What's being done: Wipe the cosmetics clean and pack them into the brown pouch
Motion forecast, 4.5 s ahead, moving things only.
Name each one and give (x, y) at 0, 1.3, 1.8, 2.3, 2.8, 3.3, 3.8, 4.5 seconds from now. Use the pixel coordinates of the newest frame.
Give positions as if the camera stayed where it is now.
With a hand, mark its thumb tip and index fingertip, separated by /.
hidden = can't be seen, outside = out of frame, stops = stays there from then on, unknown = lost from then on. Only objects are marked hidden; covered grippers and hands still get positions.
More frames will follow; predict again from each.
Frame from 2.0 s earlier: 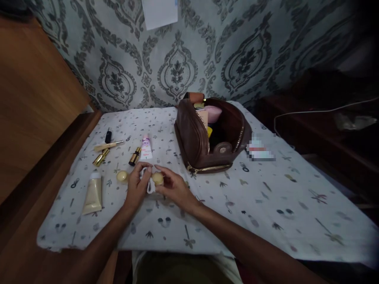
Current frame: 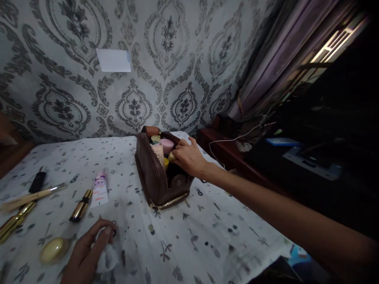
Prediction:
round yellow jar: (54, 250) (54, 250) (54, 250) hidden hidden hidden (90, 239) (115, 226)
white wipe: (108, 254) (107, 255) (107, 257) (65, 255) (62, 244) (101, 244) (87, 234) (108, 248)
left hand: (111, 225)/(113, 234) (114, 226)/(115, 234) (112, 228)/(114, 235) (64, 230)/(70, 231) (64, 241)/(67, 232) (100, 221)/(100, 231) (90, 211)/(89, 210) (110, 225)/(113, 219)
right hand: (174, 159)/(175, 160) (147, 209)/(159, 221) unknown

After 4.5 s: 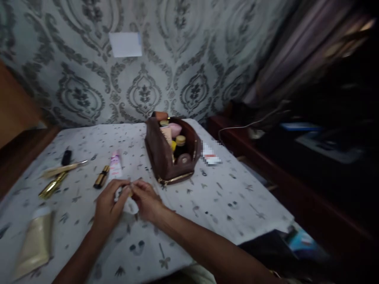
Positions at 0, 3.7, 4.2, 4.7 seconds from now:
round yellow jar: (133, 190) (178, 136) (175, 138) (175, 138)
white wipe: (128, 202) hidden (138, 206) (127, 198)
right hand: (129, 184)/(131, 187) (181, 134)/(180, 136) unknown

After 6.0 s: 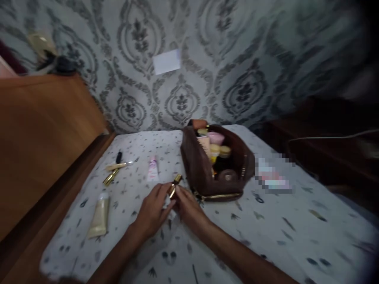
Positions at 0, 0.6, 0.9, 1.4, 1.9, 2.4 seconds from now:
white wipe: hidden (168, 208) (158, 201) (160, 204) (162, 198) (161, 195)
black and gold lipstick: (174, 186) hidden hidden hidden (172, 208) (165, 196)
left hand: (171, 199)/(173, 186) (171, 193)/(172, 187) (158, 186)/(158, 176) (159, 190)/(162, 183) (166, 190)/(162, 191) (162, 188)/(163, 187)
right hand: (174, 186)/(166, 188) (162, 203)/(160, 208) (156, 214)/(159, 214) (160, 209)/(161, 210) (161, 212)/(164, 203) (170, 202)/(165, 203)

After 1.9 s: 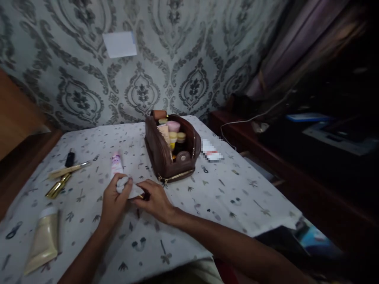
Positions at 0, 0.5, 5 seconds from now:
black and gold lipstick: (142, 196) (135, 185) (178, 142)
right hand: (130, 201)/(132, 192) (136, 188)/(133, 192) (180, 145)/(172, 139)

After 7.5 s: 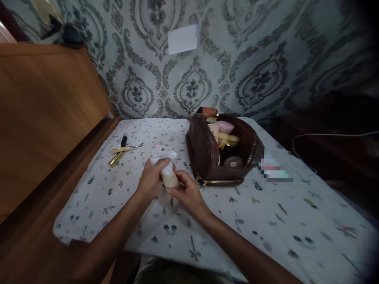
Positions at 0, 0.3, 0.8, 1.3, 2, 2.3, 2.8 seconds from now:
white wipe: (164, 158) (160, 155) (166, 165) (165, 165) (164, 165) (167, 168) hidden
beige tube with white cap: (169, 177) (171, 174) (174, 181) (167, 182) (173, 173) (175, 170) (171, 171)
left hand: (170, 159)/(168, 161) (164, 156)/(165, 151) (177, 167)/(174, 152) unknown
right hand: (165, 188)/(169, 177) (169, 184)/(173, 172) (174, 179)/(175, 174) (168, 189)/(173, 171) (182, 173)/(178, 174) (184, 172)/(179, 167) (186, 173)/(180, 165)

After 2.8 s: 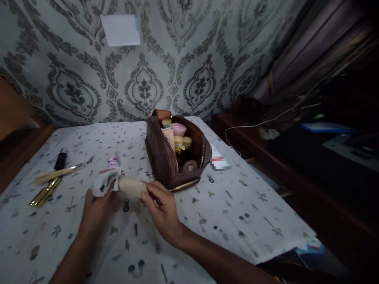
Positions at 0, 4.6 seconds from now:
beige tube with white cap: (130, 188) (184, 156)
right hand: (143, 194)/(135, 184) (187, 208)/(175, 194)

